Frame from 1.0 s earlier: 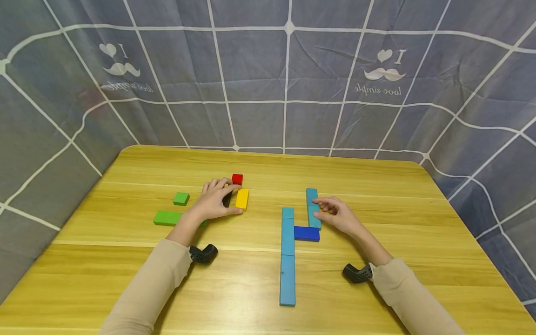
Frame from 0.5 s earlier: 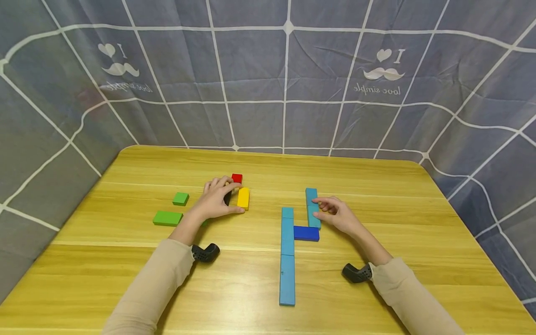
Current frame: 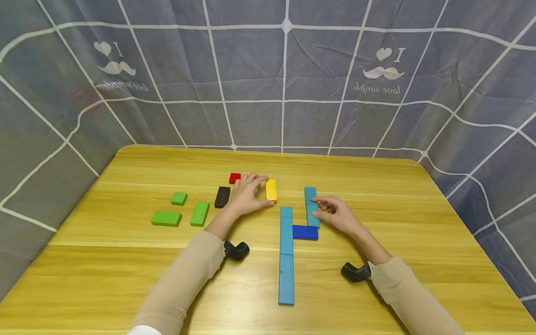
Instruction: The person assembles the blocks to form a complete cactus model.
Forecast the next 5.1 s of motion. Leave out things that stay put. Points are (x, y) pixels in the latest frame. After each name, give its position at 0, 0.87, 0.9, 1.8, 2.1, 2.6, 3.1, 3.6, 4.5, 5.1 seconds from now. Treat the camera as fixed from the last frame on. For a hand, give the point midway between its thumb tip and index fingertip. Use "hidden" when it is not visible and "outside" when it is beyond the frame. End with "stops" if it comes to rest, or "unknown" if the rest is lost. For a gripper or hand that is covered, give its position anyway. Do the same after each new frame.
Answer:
yellow rectangular block: (271, 190) (286, 192) (286, 192) (287, 197) stops
left hand: (268, 190) (284, 192) (284, 192) (283, 194) (282, 194) (283, 195) (282, 193) (264, 187) (219, 197) (219, 198)

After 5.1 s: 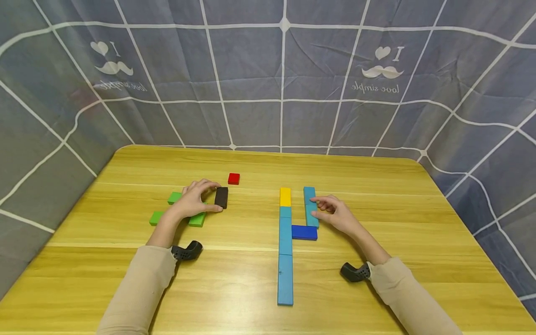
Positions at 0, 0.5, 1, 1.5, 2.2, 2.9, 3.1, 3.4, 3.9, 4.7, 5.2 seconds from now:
black rectangular block: (221, 197) (237, 188) (260, 178) (273, 173) (280, 175) (284, 178) stops
left hand: (218, 198) (234, 188) (258, 179) (270, 174) (278, 174) (278, 173) (279, 174) (279, 175) (280, 176) (262, 167) (235, 173)

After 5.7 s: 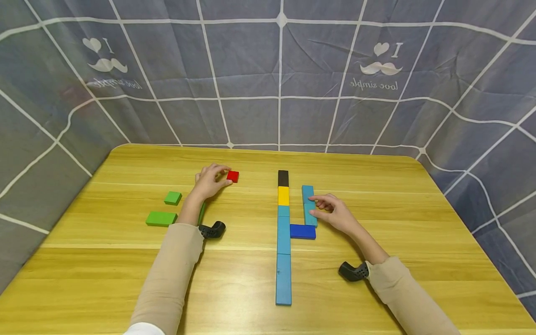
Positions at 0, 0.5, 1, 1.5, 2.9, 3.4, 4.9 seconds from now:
small red square block: (233, 176) (234, 176) (255, 170) (266, 167) (275, 166) (282, 165) (283, 166)
left hand: (228, 175) (229, 174) (250, 169) (262, 167) (276, 169) (280, 169) (280, 170)

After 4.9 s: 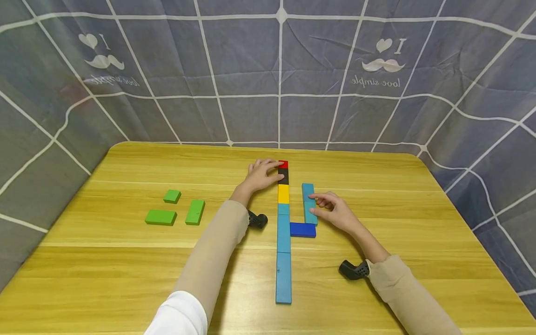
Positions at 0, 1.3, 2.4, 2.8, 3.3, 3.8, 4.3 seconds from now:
green rectangular block: (161, 217) (161, 217) (161, 217) (160, 217) (173, 209) (228, 202) (260, 202)
left hand: (280, 169) (232, 195) (155, 216) (152, 218) (165, 211) (220, 204) (252, 203)

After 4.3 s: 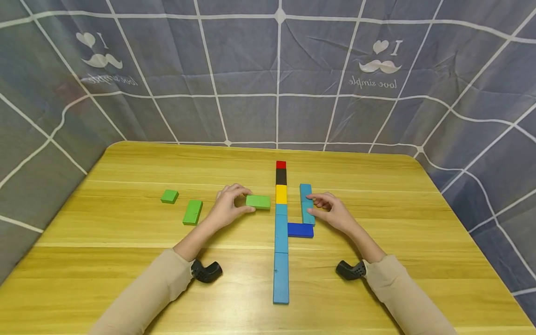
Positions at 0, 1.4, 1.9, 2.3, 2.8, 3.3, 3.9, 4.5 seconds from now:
green rectangular block: (193, 212) (193, 212) (193, 212) (193, 212) (193, 212) (193, 209) (214, 195) (246, 183)
left hand: (251, 202) (257, 203) (251, 196) (214, 203) (189, 211) (188, 213) (209, 198) (243, 184)

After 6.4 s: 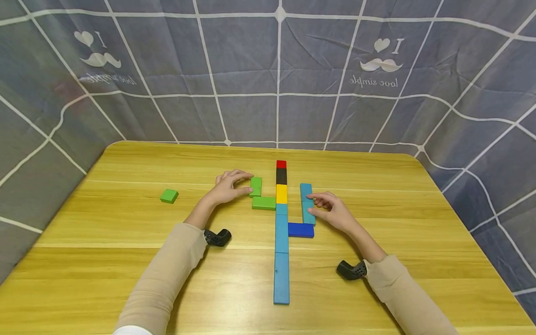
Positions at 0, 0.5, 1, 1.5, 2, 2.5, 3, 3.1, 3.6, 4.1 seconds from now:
small green square block: (169, 195) (169, 195) (169, 195) (169, 195) (169, 195) (169, 195) (171, 195) (174, 188) (216, 171) (245, 169)
left hand: (250, 182) (250, 183) (248, 180) (221, 178) (169, 192) (162, 194) (163, 194) (167, 188) (209, 172) (240, 169)

